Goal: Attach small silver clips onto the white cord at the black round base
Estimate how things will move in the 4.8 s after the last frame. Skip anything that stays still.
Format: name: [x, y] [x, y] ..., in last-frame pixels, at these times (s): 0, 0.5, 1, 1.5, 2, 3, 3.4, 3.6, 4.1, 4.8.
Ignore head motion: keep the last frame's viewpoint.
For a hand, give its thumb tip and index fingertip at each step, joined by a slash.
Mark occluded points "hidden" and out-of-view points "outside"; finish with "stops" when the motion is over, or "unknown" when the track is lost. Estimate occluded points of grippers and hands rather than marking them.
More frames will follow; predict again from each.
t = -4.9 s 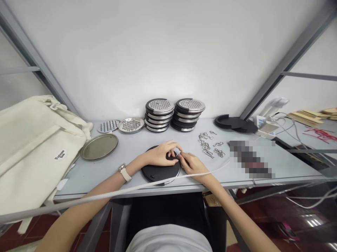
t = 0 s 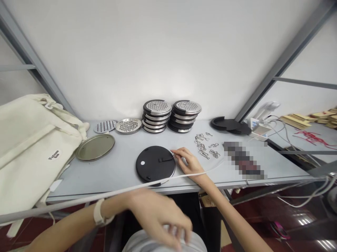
left hand: [178, 237]/[182, 237] [173, 159]/[177, 152] [172, 158]/[170, 157] [173, 160]/[171, 158] [174, 160]/[165, 159] [174, 160]/[164, 160] [173, 160]/[167, 159] [174, 160]/[171, 155] [174, 158]/[174, 151] [173, 159]/[173, 155]
right hand: [177, 156]/[171, 151] [183, 149]/[182, 150] [180, 151]/[177, 152] [178, 154]/[173, 153] [178, 155]/[176, 155] [177, 159]/[176, 156] [177, 159]/[176, 156] [177, 159]/[176, 156] [177, 157]/[177, 156] [178, 155]/[178, 157]

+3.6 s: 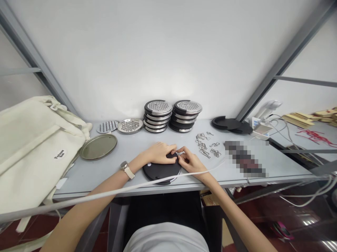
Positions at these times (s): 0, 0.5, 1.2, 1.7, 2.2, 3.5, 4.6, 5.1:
right hand: [179, 158]/[178, 155] [178, 156]/[178, 155] [180, 154]/[179, 156] [179, 154]/[182, 158] [179, 154]/[182, 160] [177, 156]/[180, 164] stops

